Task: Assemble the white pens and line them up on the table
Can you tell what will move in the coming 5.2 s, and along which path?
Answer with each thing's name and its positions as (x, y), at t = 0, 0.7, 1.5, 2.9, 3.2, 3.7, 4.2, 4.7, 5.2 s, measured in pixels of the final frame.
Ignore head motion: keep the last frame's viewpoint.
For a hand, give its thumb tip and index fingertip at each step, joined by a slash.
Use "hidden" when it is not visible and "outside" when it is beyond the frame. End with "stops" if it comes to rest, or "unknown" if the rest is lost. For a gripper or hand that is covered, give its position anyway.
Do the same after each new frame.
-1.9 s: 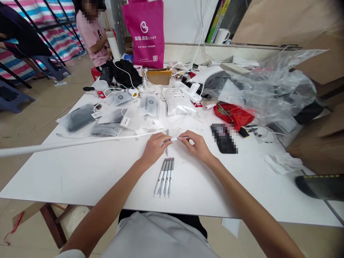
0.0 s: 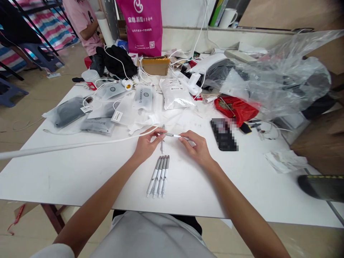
white pen with grey grip: (175, 135) (176, 136) (182, 134) (211, 132) (214, 138) (221, 146) (202, 141) stops
left hand: (166, 135)/(166, 133) (167, 136)/(166, 132) (169, 138)/(169, 136) stops
right hand: (180, 139)/(178, 139) (179, 137)/(179, 141) (188, 133)/(187, 136) (229, 121)/(222, 134) (231, 122)/(224, 136) (235, 121)/(230, 140) (211, 122)/(214, 136) (211, 125)/(211, 137) (214, 124)/(213, 136)

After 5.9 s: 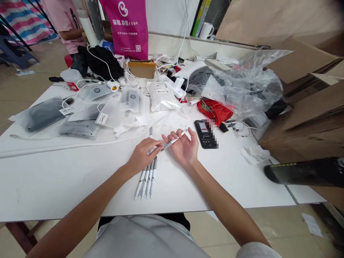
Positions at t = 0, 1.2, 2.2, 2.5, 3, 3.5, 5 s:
white pen with grey grip: (175, 140) (159, 138) (159, 140) (156, 138) stops
left hand: (162, 148)/(164, 144) (158, 139)/(156, 135) (153, 142)/(156, 140) (153, 142)/(155, 139) (152, 141)/(154, 137) (152, 141)/(155, 137) (147, 154)/(143, 158)
right hand: (189, 126)/(185, 137) (158, 151)/(155, 146) (158, 145)/(155, 137) (156, 148)/(155, 136) (155, 152)/(151, 138) (154, 155)/(151, 139) (148, 168)/(149, 162)

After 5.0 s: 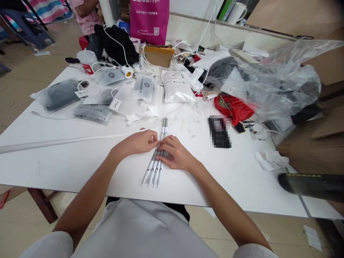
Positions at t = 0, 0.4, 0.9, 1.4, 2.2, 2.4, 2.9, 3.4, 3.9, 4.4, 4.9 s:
white pen with grey grip: (149, 168) (149, 169) (149, 168) (150, 160) (175, 132) (174, 135) (170, 137) (173, 136) (173, 133) (177, 131) (179, 129)
left hand: (158, 144)/(152, 148) (156, 163)/(148, 166) (153, 169)/(146, 171) (152, 163)/(147, 165) (167, 134)/(164, 124) (167, 133)/(165, 122) (158, 126)/(151, 140) (165, 132)/(162, 134) (168, 135)/(165, 131) (160, 125)/(157, 134) (160, 124)/(160, 126)
right hand: (157, 158)/(158, 153) (156, 160)/(159, 153) (169, 138)/(166, 136) (168, 138)/(166, 136) (176, 135)/(172, 134) (175, 136)/(171, 137) (170, 141)/(169, 140) (174, 138)/(171, 135) (175, 136)/(173, 134) (178, 133)/(176, 130) (182, 131)/(178, 130)

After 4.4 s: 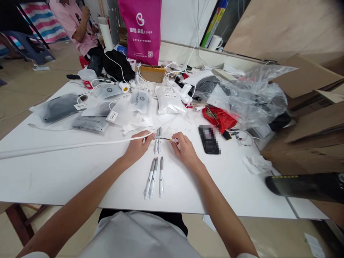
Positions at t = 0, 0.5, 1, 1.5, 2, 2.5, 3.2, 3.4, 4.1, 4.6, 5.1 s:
white pen with grey grip: (171, 140) (172, 138) (177, 135) (174, 138) (170, 142) (172, 139) (173, 139) (171, 139) (163, 145) (164, 144) (168, 142)
left hand: (154, 134)/(152, 143) (155, 133)/(154, 135) (152, 133)/(150, 131) (156, 135)/(154, 134) (159, 138)/(157, 134) (151, 129)/(151, 127) (151, 130)/(150, 129) (154, 133)/(153, 131) (163, 146)/(164, 146) (162, 145)/(163, 145) (162, 147)/(168, 144)
right hand: (171, 141)/(170, 138) (175, 139)/(172, 139) (181, 137)/(177, 137) (177, 140)/(172, 139) (170, 144)/(169, 147) (174, 141)/(172, 144) (175, 142)/(172, 143) (174, 142)/(172, 144) (166, 147)/(164, 145) (169, 145)/(164, 140) (169, 145)/(173, 138)

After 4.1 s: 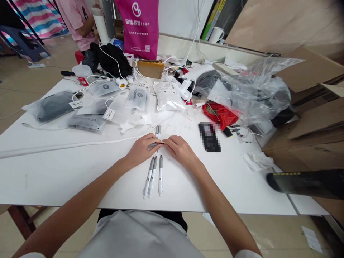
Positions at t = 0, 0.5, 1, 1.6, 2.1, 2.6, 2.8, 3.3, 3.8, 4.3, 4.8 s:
white pen with grey grip: (162, 143) (163, 142) (166, 141) (169, 139) (170, 140) (170, 140) (171, 139) (166, 139) stops
right hand: (165, 146)/(162, 143) (168, 144)/(162, 138) (168, 144)/(172, 137) (175, 140)/(182, 131) (176, 140)/(181, 129) (176, 140)/(183, 128) (178, 139)/(185, 129) (179, 131)/(178, 127) (179, 132)/(179, 135) (174, 135)/(175, 138) (170, 138)/(171, 139)

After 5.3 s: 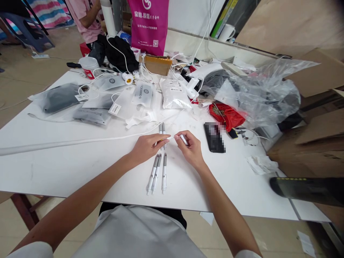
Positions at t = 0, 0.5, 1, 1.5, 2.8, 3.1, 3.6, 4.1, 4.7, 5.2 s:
left hand: (168, 141)/(170, 138) (167, 140)/(170, 138) (168, 140)/(170, 139) (168, 141)/(170, 140) (164, 140)/(168, 137) (164, 141)/(168, 138) (164, 140)/(167, 139) (165, 142)/(168, 139) (166, 139)/(167, 131) (165, 135)/(165, 133)
right hand: (176, 137)/(176, 139) (198, 126)/(188, 127) (193, 128)/(184, 131) (186, 131)/(180, 132) (175, 136)/(174, 139) (172, 140)/(172, 145) (170, 143)/(170, 142) (172, 141)/(171, 146) (175, 137)/(174, 141) (179, 135)/(179, 135)

